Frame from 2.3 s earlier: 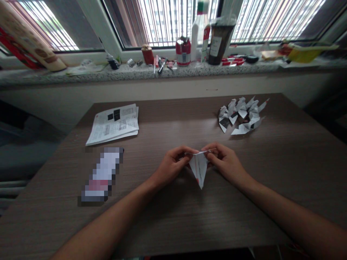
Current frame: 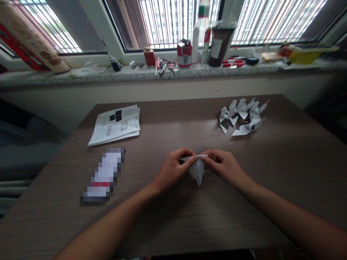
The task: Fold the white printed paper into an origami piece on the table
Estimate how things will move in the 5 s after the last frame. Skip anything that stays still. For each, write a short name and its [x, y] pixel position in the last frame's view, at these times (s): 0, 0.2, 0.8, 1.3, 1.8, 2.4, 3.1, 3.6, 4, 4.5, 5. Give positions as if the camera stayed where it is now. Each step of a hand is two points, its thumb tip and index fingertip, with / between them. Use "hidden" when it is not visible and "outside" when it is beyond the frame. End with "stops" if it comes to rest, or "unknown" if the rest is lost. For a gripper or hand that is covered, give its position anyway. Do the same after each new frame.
left hand: [197, 157]/[197, 161] [198, 158]/[197, 161] [197, 159]/[197, 163] [196, 154]/[196, 156] [197, 156]/[198, 160] [194, 154]/[195, 154] [195, 155]/[197, 157] [194, 155]/[194, 158] [193, 155]/[194, 158] [192, 154]/[193, 155] [192, 152]/[192, 153]
right hand: [202, 159]/[198, 160] [200, 159]/[200, 160] [204, 157]/[202, 166] [206, 153]/[206, 159] [202, 159]/[200, 163] [206, 156]/[202, 156] [205, 157]/[203, 159] [202, 161]/[200, 160] [203, 162]/[196, 159] [203, 166]/[195, 159] [202, 160]/[199, 157]

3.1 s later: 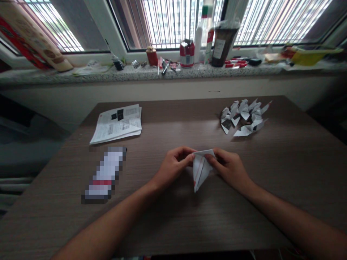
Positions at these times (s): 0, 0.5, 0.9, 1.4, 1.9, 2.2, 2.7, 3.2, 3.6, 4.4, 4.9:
white printed origami paper: [201, 168] [200, 169] [199, 170] [197, 169] [199, 165] [200, 165] [201, 168] [202, 170] [199, 170] [201, 164] [197, 156]
left hand: [197, 155]/[199, 157] [195, 155]/[195, 158] [195, 155]/[195, 158] [193, 154]/[195, 155] [194, 152]/[194, 153] [197, 156]/[196, 156] [199, 156]/[198, 159] [200, 159]/[200, 161] [199, 158]/[197, 161] [197, 163]/[203, 157] [192, 168]/[201, 160]
right hand: [207, 157]/[204, 160] [204, 161]/[201, 160] [205, 162]/[197, 158] [204, 166]/[197, 159] [203, 160]/[200, 157] [204, 160]/[203, 160] [204, 160]/[203, 162] [202, 162]/[202, 163] [205, 160]/[202, 166] [205, 154]/[204, 155] [206, 160]/[202, 159]

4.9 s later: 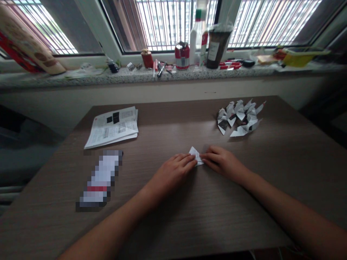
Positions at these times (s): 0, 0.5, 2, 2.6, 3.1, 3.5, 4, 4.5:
left hand: [190, 170]/[199, 162] [186, 170]/[198, 162] [188, 175]/[200, 165] [188, 175]/[202, 164] [187, 176]/[202, 168] [188, 176]/[203, 168] [188, 175]/[203, 168] [190, 173]/[200, 165]
right hand: [204, 162]/[200, 160] [203, 161]/[193, 153] [206, 160]/[197, 155] [206, 160]/[196, 153] [202, 157]/[196, 153] [200, 154]/[198, 152] [199, 151]/[199, 153] [201, 159]/[197, 152]

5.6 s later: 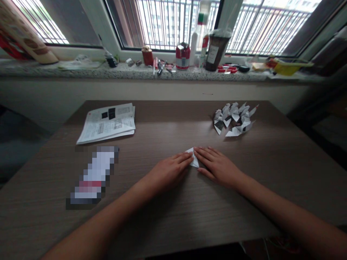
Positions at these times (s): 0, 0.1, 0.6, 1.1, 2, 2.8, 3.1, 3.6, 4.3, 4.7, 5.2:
left hand: [187, 170]/[195, 159] [187, 170]/[195, 159] [191, 173]/[195, 157] [185, 164]/[190, 160] [188, 169]/[190, 149] [186, 155]/[186, 150] [182, 158]/[186, 151] [181, 160]/[188, 150] [182, 161]/[189, 151] [182, 163]/[192, 155] [187, 172]/[191, 165]
right hand: [199, 171]/[192, 153] [199, 171]/[192, 153] [199, 166]/[193, 154] [199, 162]/[192, 156] [200, 162]/[194, 154] [198, 163]/[192, 147] [198, 163]/[193, 147] [201, 154]/[195, 149] [203, 160]/[198, 160] [201, 164]/[195, 160] [200, 167]/[194, 160]

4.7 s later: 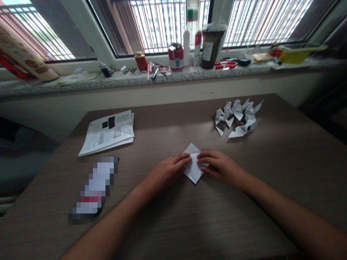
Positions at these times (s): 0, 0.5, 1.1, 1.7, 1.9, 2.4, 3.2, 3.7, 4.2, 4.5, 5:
white printed origami paper: [194, 163] [195, 163] [195, 163] [195, 163] [195, 163] [194, 164] [194, 164] [194, 161] [191, 152] [190, 150] [192, 154]
left hand: [183, 169]/[193, 161] [189, 179]/[193, 171] [188, 177]/[193, 173] [187, 169]/[189, 168] [188, 168]/[190, 169] [189, 173]/[193, 160] [185, 161]/[190, 157] [185, 154]/[187, 156] [184, 151]/[186, 145] [183, 142]/[183, 133] [182, 141]/[184, 133]
right hand: [203, 170]/[197, 166] [203, 173]/[196, 165] [203, 173]/[196, 165] [203, 176]/[196, 167] [204, 174]/[196, 166] [205, 168]/[197, 166] [201, 162]/[196, 158] [198, 155]/[196, 153] [196, 152]/[192, 146] [195, 152]/[194, 144] [195, 154]/[199, 145]

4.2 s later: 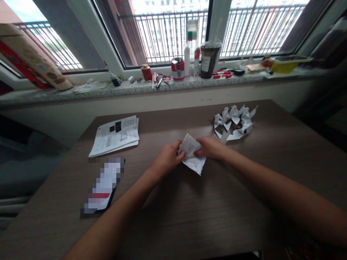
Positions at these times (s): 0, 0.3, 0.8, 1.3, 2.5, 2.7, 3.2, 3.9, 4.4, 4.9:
white printed origami paper: [192, 154] [191, 152] [192, 156] [196, 166] [197, 169] [197, 168] [197, 170] [199, 171] [199, 172] [200, 179]
left hand: [185, 152]/[187, 147] [184, 144]/[184, 136] [184, 143]/[185, 136] [182, 159]/[185, 151] [189, 163]/[186, 163] [188, 163]/[189, 160] [189, 165]/[192, 161] [187, 167]/[195, 160] [189, 172]/[197, 165] [195, 158]/[197, 161]
right hand: [197, 154]/[193, 148] [196, 154]/[194, 147] [196, 155]/[199, 147] [201, 163]/[198, 154] [203, 162]/[200, 160] [203, 162]/[200, 161] [205, 164]/[200, 162] stops

